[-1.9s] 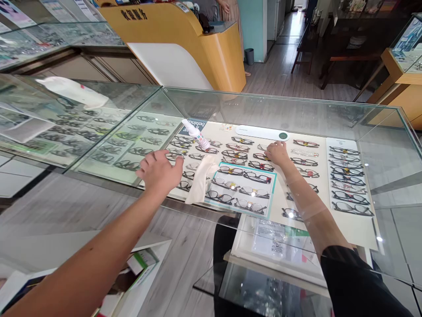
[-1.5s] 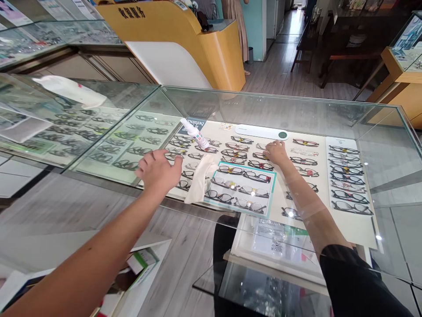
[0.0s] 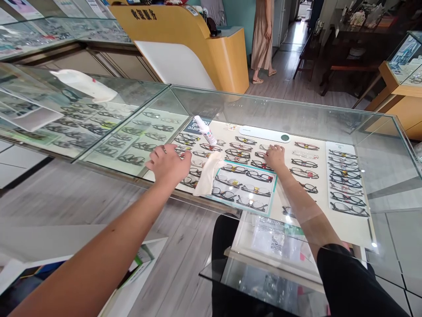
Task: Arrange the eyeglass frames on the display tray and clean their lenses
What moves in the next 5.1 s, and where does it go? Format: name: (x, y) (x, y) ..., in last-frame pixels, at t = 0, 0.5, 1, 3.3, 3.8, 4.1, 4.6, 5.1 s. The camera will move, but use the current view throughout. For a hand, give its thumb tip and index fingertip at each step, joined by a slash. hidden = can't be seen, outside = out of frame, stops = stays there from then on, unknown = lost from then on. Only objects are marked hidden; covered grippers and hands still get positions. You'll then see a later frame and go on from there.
white drawer with plastic bags and pink paper: hidden hidden hidden (198, 225) (198, 225) (202, 209) (204, 203) (199, 204)
left hand: (186, 151)/(175, 147) (186, 151)/(176, 146) (187, 150)/(175, 146) (193, 265)/(195, 274) (208, 214)/(209, 216) (211, 199)/(212, 201) (215, 200)/(214, 202) (217, 199)/(215, 202)
right hand: (265, 153)/(265, 154) (265, 154)/(266, 153) (261, 157)/(259, 154) (295, 281)/(300, 252) (314, 262)/(326, 240) (300, 229)/(310, 205) (298, 233)/(312, 207) (302, 233)/(313, 205)

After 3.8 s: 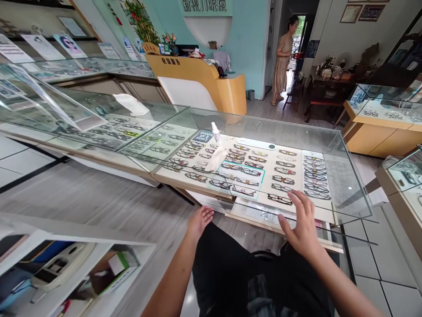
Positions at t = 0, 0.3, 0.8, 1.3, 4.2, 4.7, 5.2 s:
white cleaning cloth: (215, 159) (215, 159) (215, 159) (215, 159) (215, 159) (226, 153) (288, 157)
white drawer with plastic bags and pink paper: (203, 200) (203, 193) (204, 192) (199, 193) (166, 211) stops
left hand: (205, 205)/(206, 207) (208, 194)/(209, 197) (212, 197)/(210, 198) (213, 196)/(211, 198) (191, 207)/(191, 208) (197, 209)/(198, 209) (218, 192)/(222, 190)
right hand: (281, 210)/(286, 190) (275, 197)/(281, 179) (275, 202)/(282, 180) (278, 202)/(283, 180) unknown

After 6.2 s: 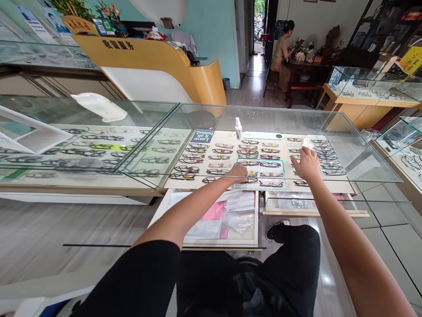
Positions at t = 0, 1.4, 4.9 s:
black oval eyeglass frames: (249, 179) (238, 169) (237, 164)
left hand: (248, 181)/(243, 181) (238, 167)/(234, 167) (247, 183)/(243, 181)
right hand: (292, 155)/(297, 150) (293, 154)/(299, 149) (316, 153)/(314, 155)

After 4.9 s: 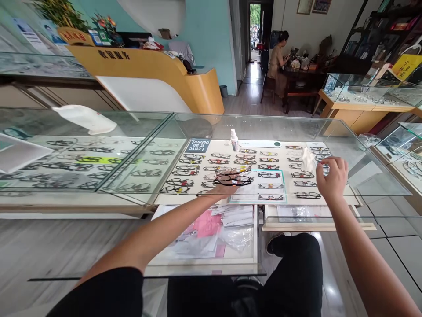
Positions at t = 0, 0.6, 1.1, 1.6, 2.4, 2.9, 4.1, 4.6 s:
small white spray bottle: (235, 140) (234, 137) (297, 144) (307, 149) (306, 148) (309, 149) (307, 152) (307, 152)
dark thin eyeglass frames with yellow tag: hidden (212, 240) (227, 161) (239, 161) (238, 161) (235, 163) stops
left hand: (245, 196)/(240, 192) (207, 244)/(204, 248) (222, 163)/(220, 167) (239, 158)/(237, 161) (237, 157)/(234, 164) (231, 152)/(232, 151) outside (257, 299)/(260, 302)
right hand: (318, 164)/(316, 166) (230, 142)/(233, 140) (290, 148)/(291, 146) (299, 151)/(302, 152) (299, 151)/(302, 153) (303, 150)/(311, 148) (289, 188)/(289, 176) (282, 190)/(288, 177)

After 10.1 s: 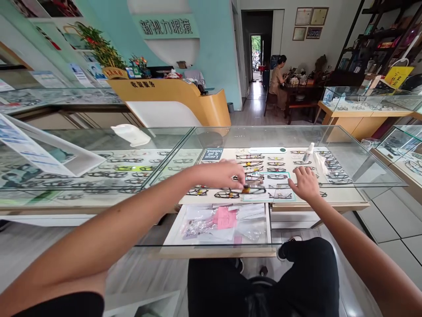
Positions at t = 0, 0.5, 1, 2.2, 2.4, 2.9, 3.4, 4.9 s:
dark eyeglass frames with orange tag: (249, 188) (249, 138) stops
left hand: (243, 188)/(240, 189) (251, 142)/(247, 143) (253, 144)/(249, 142) unknown
right hand: (289, 176)/(292, 173) (289, 181)/(292, 177) (290, 184)/(293, 179) (290, 185)/(292, 178) (290, 185)/(292, 178) (291, 187)/(292, 179) (290, 185)/(292, 179) (291, 182)/(293, 179)

